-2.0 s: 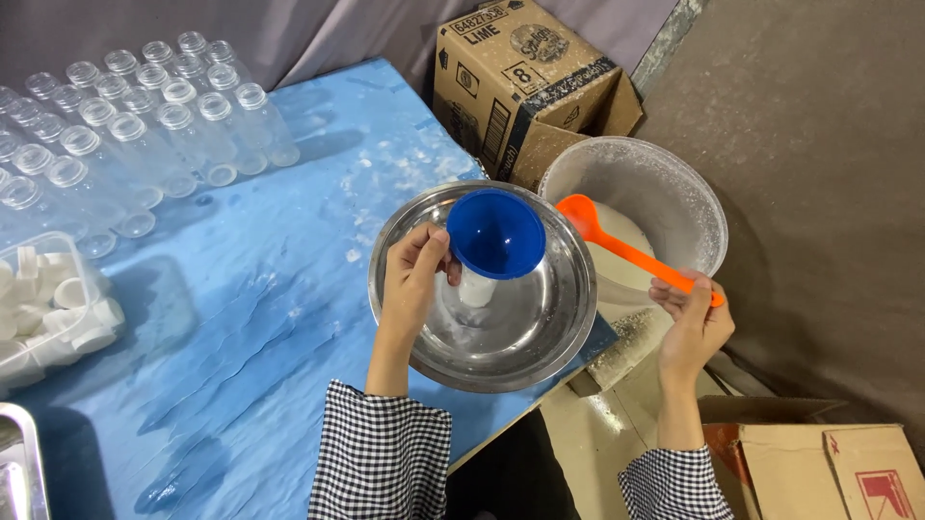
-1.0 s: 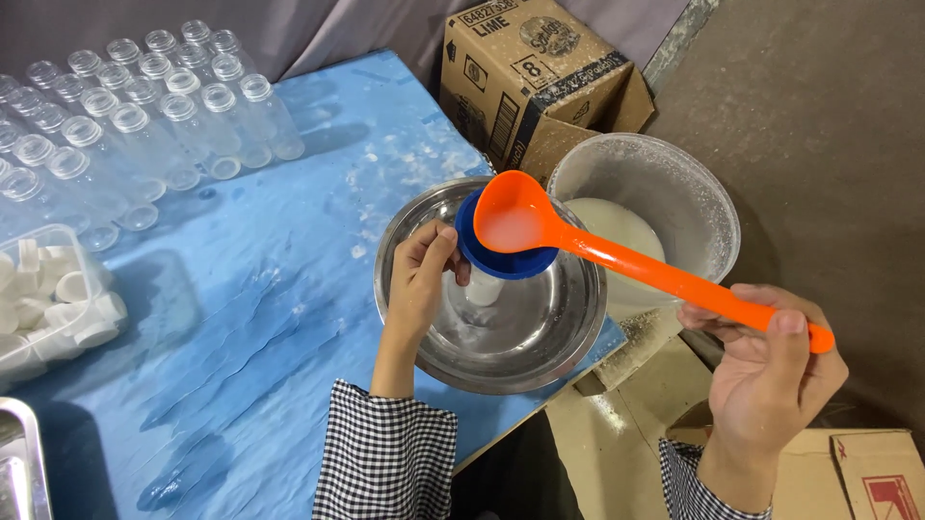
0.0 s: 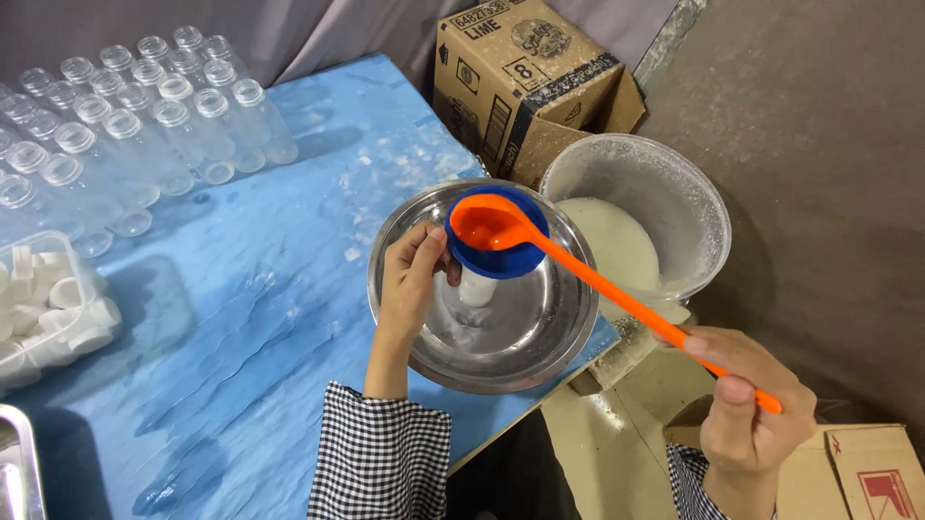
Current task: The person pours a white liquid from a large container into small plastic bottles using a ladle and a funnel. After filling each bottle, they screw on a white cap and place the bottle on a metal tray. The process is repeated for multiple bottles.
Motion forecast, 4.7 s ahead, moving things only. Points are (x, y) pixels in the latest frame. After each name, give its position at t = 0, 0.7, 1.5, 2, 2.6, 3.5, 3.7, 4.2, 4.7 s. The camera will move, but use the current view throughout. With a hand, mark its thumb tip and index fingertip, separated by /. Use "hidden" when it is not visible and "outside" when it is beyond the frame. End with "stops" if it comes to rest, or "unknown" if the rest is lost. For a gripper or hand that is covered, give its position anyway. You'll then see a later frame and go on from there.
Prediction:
orange plastic ladle: (593, 280) (623, 216) (633, 221) (659, 221) (678, 224) (605, 263) (600, 274) (607, 267) (623, 204)
right hand: (733, 380)/(698, 345) (641, 228)/(635, 228) (713, 235)/(684, 232) (755, 255)/(726, 244) (792, 275)/(755, 262) (764, 361)/(725, 350) (734, 384)/(702, 344) (752, 395)/(720, 357) (668, 232)/(658, 226)

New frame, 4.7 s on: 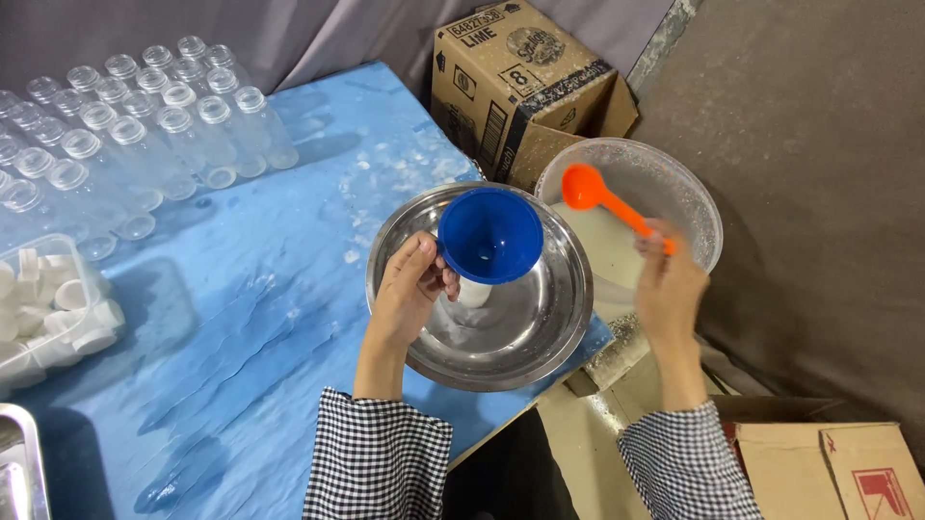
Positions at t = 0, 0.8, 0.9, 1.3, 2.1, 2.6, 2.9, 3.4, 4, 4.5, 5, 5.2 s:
orange plastic ladle: (616, 207) (623, 221) (632, 220) (627, 243) (668, 218) (611, 269) (604, 260) (597, 272) (658, 228) (626, 222) (594, 246) (619, 230)
right hand: (659, 233)/(650, 228) (707, 239)/(681, 233) (722, 241)/(693, 235) (699, 261)/(675, 256) (785, 275)/(752, 258) (770, 323)/(722, 310) (749, 349)/(720, 329) (742, 382)/(714, 354) (831, 377)/(813, 347) (663, 237)/(662, 239) (642, 243)/(626, 244) (692, 241)/(669, 236)

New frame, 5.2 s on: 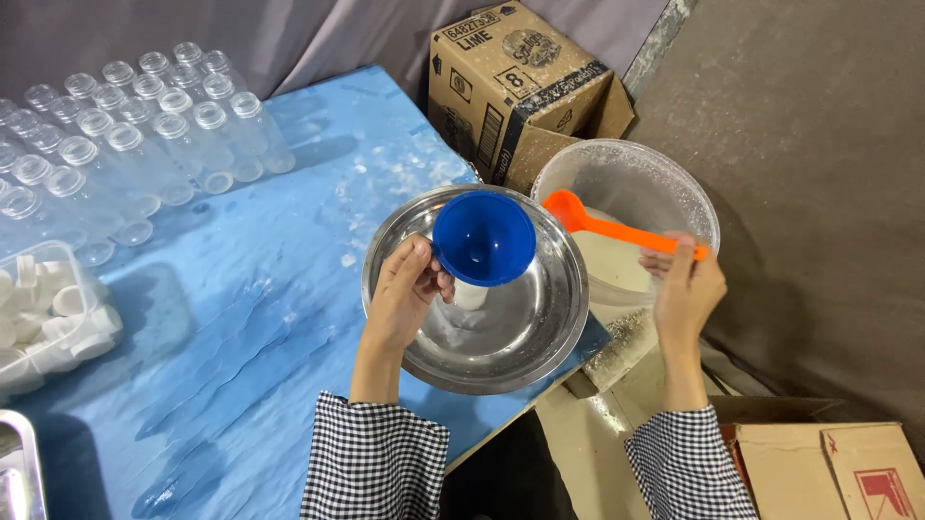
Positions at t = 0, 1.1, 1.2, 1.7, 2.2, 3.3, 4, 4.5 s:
orange plastic ladle: (614, 230) (641, 226) (626, 236) (605, 258) (584, 289) (588, 258) (625, 243) (679, 213)
right hand: (687, 240)/(664, 235) (824, 262)/(764, 265) (799, 278)/(744, 275) (759, 378)/(728, 345) (716, 383)/(693, 354) (610, 249)/(597, 252) (704, 260)/(682, 256) (836, 262)/(795, 256)

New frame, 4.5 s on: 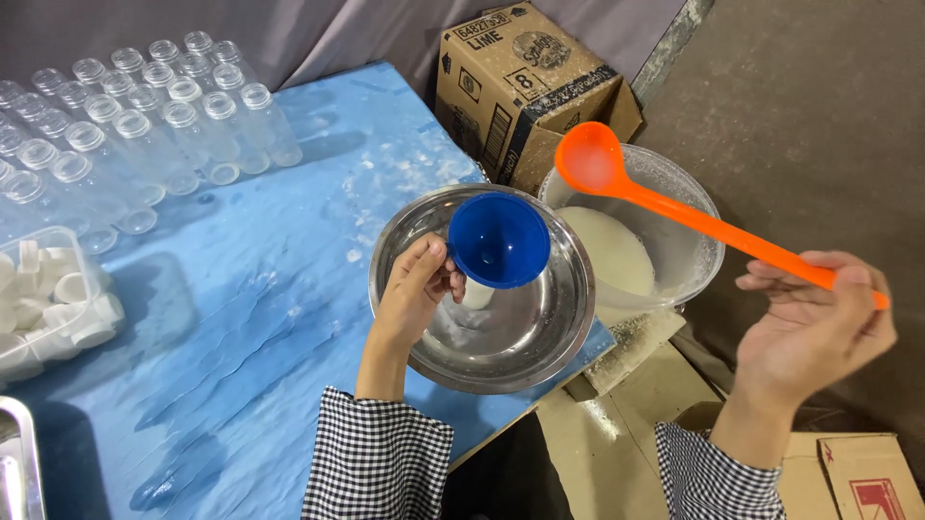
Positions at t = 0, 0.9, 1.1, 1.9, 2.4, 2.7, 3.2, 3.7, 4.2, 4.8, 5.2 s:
orange plastic ladle: (691, 218) (623, 262) (622, 277) (597, 261) (617, 242) (634, 236) (635, 240) (634, 251) (656, 237) (601, 266) (593, 286)
right hand: (849, 272)/(807, 264) (777, 389)/(745, 355) (788, 407)/(745, 369) (630, 255)/(622, 262) (689, 250)/(662, 248) (731, 260)/(701, 254) (724, 272)/(699, 263) (724, 287)/(699, 278) (818, 319)/(772, 304) (749, 358)/(712, 357) (723, 395)/(694, 364)

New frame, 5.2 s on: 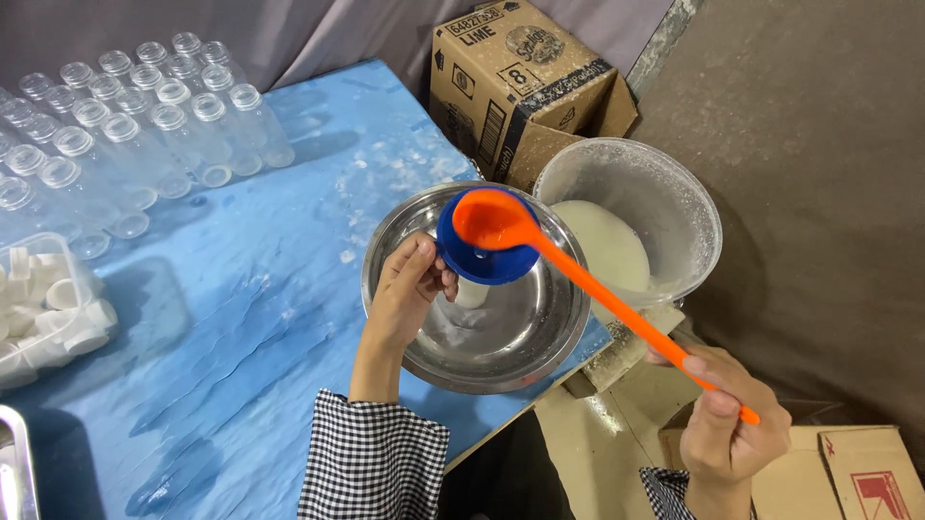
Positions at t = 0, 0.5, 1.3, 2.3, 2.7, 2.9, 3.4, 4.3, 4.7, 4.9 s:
orange plastic ladle: (587, 283) (695, 183) (594, 247) (663, 213) (630, 246) (624, 251) (599, 269) (636, 201) (592, 261) (615, 236)
right hand: (718, 392)/(689, 360) (802, 284)/(788, 260) (643, 240)/(630, 244) (799, 259)/(759, 248) (814, 288)/(754, 284) (798, 300)/(745, 291) (759, 366)/(718, 333) (718, 251)/(695, 237) (615, 252)/(609, 256) (673, 240)/(654, 240)

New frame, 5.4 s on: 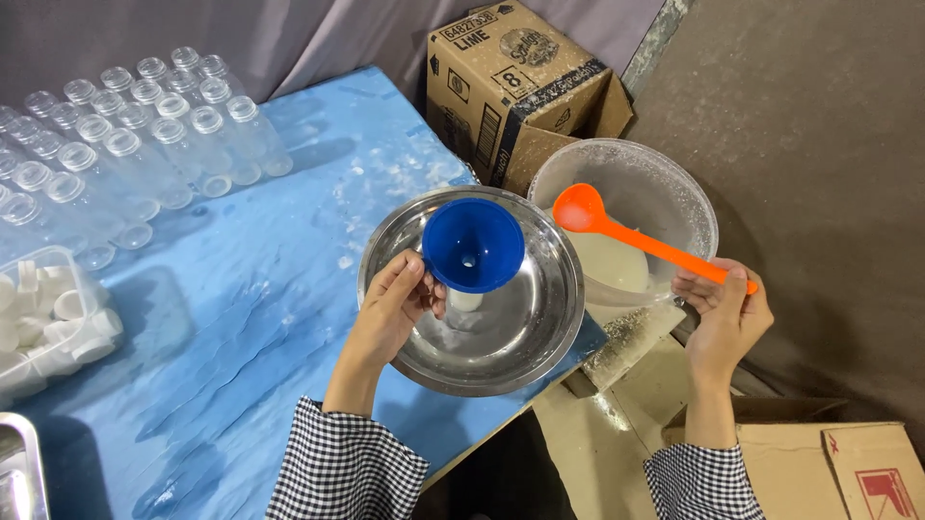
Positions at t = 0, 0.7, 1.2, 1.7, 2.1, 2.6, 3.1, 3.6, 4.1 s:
orange plastic ladle: (642, 243) (601, 254) (569, 277) (560, 298) (557, 302) (601, 233) (515, 256) (501, 259) (499, 280)
blue plastic funnel: (473, 247) (476, 254) (477, 254) (473, 247) (472, 244) (388, 204) (408, 243) (418, 270) (420, 265)
small clear plastic bottle: (464, 299) (464, 299) (464, 299) (464, 299) (464, 299) (464, 299) (464, 299) (464, 299) (453, 284)
left hand: (419, 262)/(425, 287) (423, 263)/(431, 289) (424, 263)/(433, 290) (420, 262)/(432, 286) (418, 260)/(430, 283) (339, 241)/(357, 259) (393, 249)/(403, 271) (427, 273)/(411, 256) (444, 288)/(438, 276)
right hand: (736, 267)/(708, 263) (771, 309)/(725, 297) (697, 386)/(667, 353) (690, 424)/(662, 386) (684, 425)/(660, 385) (713, 324)/(694, 296) (594, 256)/(576, 251) (534, 272)/(557, 237) (446, 281)/(461, 259)

